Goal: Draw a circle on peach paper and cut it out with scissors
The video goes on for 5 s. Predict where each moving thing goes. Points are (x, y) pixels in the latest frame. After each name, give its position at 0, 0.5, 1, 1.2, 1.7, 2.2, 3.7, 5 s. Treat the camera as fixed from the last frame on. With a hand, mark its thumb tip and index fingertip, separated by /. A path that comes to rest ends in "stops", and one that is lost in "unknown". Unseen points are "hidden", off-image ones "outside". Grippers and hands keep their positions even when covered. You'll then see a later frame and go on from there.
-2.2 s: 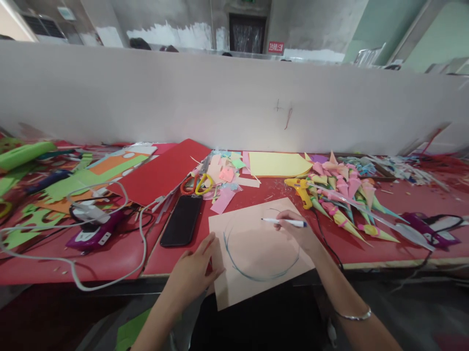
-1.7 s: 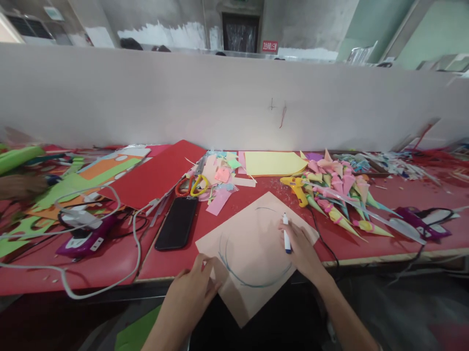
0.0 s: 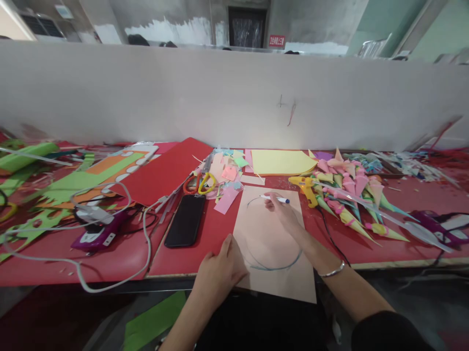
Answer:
white marker with blue end: (276, 199) (280, 195) (273, 201) (272, 201) (262, 210) (265, 206) (268, 234) (266, 205)
left hand: (239, 270)/(235, 245) (239, 247)/(243, 240) (235, 216)/(239, 208) stops
right hand: (270, 194)/(264, 196) (276, 193)/(271, 194) (267, 201)/(267, 202) (266, 201)/(266, 203) (259, 211)/(256, 212) (260, 207)/(258, 208) (266, 239)/(263, 240) (263, 208)/(259, 208)

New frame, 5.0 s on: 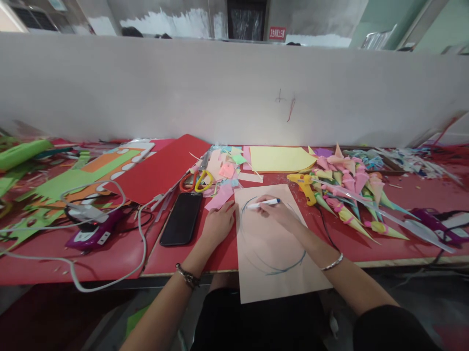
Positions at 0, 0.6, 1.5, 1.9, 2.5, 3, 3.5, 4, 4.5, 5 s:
peach paper sheet: (274, 240) (274, 240) (274, 240) (274, 240) (274, 240) (274, 240) (274, 240) (273, 238) (271, 223) (270, 224)
white marker with blue end: (264, 204) (264, 205) (257, 215) (257, 220) (261, 232) (260, 232) (273, 245) (263, 225) (269, 231) (256, 213)
left hand: (231, 214)/(237, 205) (231, 214)/(237, 206) (232, 213)/(237, 205) (231, 214)/(237, 205) (230, 214)/(237, 205) (230, 214)/(237, 204) (231, 214)/(237, 204) (231, 212)/(238, 204) (237, 201)/(240, 194) (237, 201)/(240, 195)
right hand: (260, 206)/(256, 206) (260, 204)/(257, 204) (253, 215)/(251, 216) (252, 222)/(250, 224) (256, 233)/(256, 237) (257, 232)/(256, 238) (266, 240)/(268, 253) (260, 225)/(255, 230) (261, 230)/(264, 239) (251, 213)/(251, 220)

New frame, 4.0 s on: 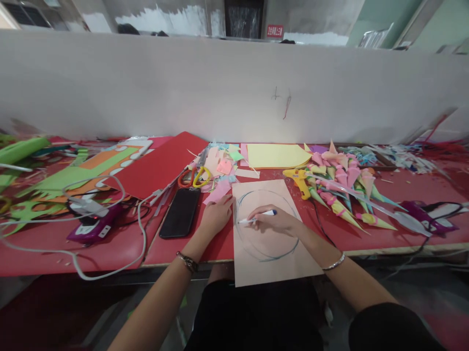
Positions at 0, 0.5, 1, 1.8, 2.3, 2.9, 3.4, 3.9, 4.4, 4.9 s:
peach paper sheet: (267, 230) (266, 216) (265, 217) (266, 217) (265, 217) (267, 234) (267, 238) (264, 231) (264, 229) (256, 228)
white marker with blue end: (258, 217) (264, 224) (252, 207) (250, 198) (271, 203) (282, 225) (287, 198) (296, 189) (306, 202) (308, 195)
left hand: (228, 207)/(235, 199) (234, 196)/(237, 190) (234, 196)/(237, 191) (233, 197)/(237, 190) (232, 198)/(236, 192) (231, 205)/(232, 200) (216, 215)/(230, 208) (217, 227)/(222, 215) (219, 225)/(222, 215) (271, 226)/(273, 210)
right hand: (255, 218)/(250, 222) (257, 223)/(260, 231) (247, 206)/(247, 213) (244, 197)/(244, 203) (267, 206)/(260, 199) (278, 234)/(274, 227) (282, 199)/(275, 197) (284, 185)/(287, 192) (289, 199)/(292, 204) (290, 190)/(294, 198)

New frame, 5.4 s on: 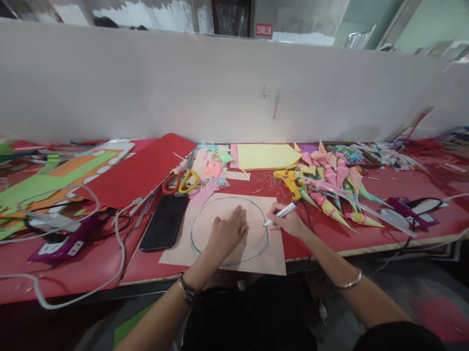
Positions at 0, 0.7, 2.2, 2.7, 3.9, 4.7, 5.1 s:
peach paper sheet: (229, 232) (229, 232) (230, 232) (229, 231) (229, 231) (232, 243) (232, 244)
white marker with blue end: (281, 214) (282, 219) (267, 194) (277, 203) (284, 228) (275, 223) (281, 230)
left hand: (244, 227)/(245, 210) (248, 228)/(246, 211) (247, 228)/(247, 211) (247, 228)/(247, 211) (247, 228)/(247, 211) (244, 242)/(256, 230) (242, 232)/(245, 220)
right hand: (267, 215)/(274, 218) (270, 220)/(278, 226) (257, 193)/(263, 199) (266, 201)/(272, 208) (271, 228)/(278, 235) (270, 223)/(262, 217) (271, 228)/(264, 225)

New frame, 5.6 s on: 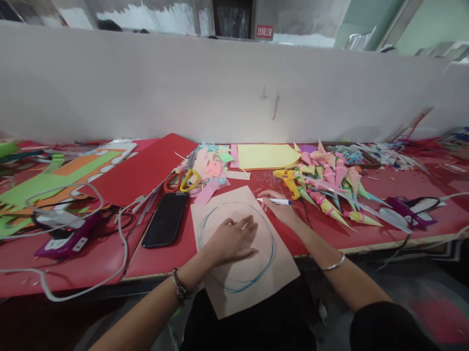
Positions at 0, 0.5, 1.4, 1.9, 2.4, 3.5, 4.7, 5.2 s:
white marker with blue end: (276, 201) (259, 196) (267, 202) (277, 212) (286, 230) (282, 220) (276, 213) (286, 228)
left hand: (258, 252)/(258, 226) (245, 226)/(246, 209) (244, 227)/(245, 208) (245, 225)/(245, 208) (244, 225)/(245, 208) (244, 225)/(245, 208) (242, 224)/(243, 208) (241, 223)/(240, 207)
right hand: (263, 200)/(259, 200) (249, 194)/(254, 200) (257, 200)/(263, 206) (265, 210)/(272, 216) (272, 226)/(280, 233) (270, 220)/(277, 228) (265, 211)/(272, 218) (272, 223)/(267, 224)

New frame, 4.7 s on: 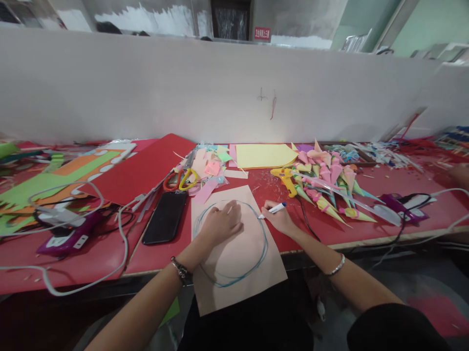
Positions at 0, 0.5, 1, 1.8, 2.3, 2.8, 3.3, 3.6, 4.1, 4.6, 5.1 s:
peach paper sheet: (233, 246) (234, 247) (236, 244) (253, 238) (255, 240) (255, 240) (254, 238) (254, 240) (257, 237) stops
white marker with blue end: (273, 211) (282, 224) (273, 239) (265, 220) (235, 230) (230, 226) (261, 210) (272, 224) (249, 222) (233, 230) (242, 208)
left hand: (240, 222)/(241, 206) (239, 220)/(238, 205) (227, 218)/(226, 204) (214, 252)/(217, 234) (204, 244)/(218, 225) (207, 244)/(216, 223) (205, 245)/(212, 224) (209, 258)/(214, 243) (211, 247)/(214, 224) stops
right hand: (262, 209)/(269, 215) (269, 219)/(264, 220) (265, 243)/(260, 230) (251, 218)/(245, 219) (224, 234)/(227, 236) (218, 228)/(222, 232) (252, 207)/(248, 205) (267, 225)/(261, 215) (241, 223)/(236, 223) (226, 234)/(230, 236) (235, 208)/(238, 211)

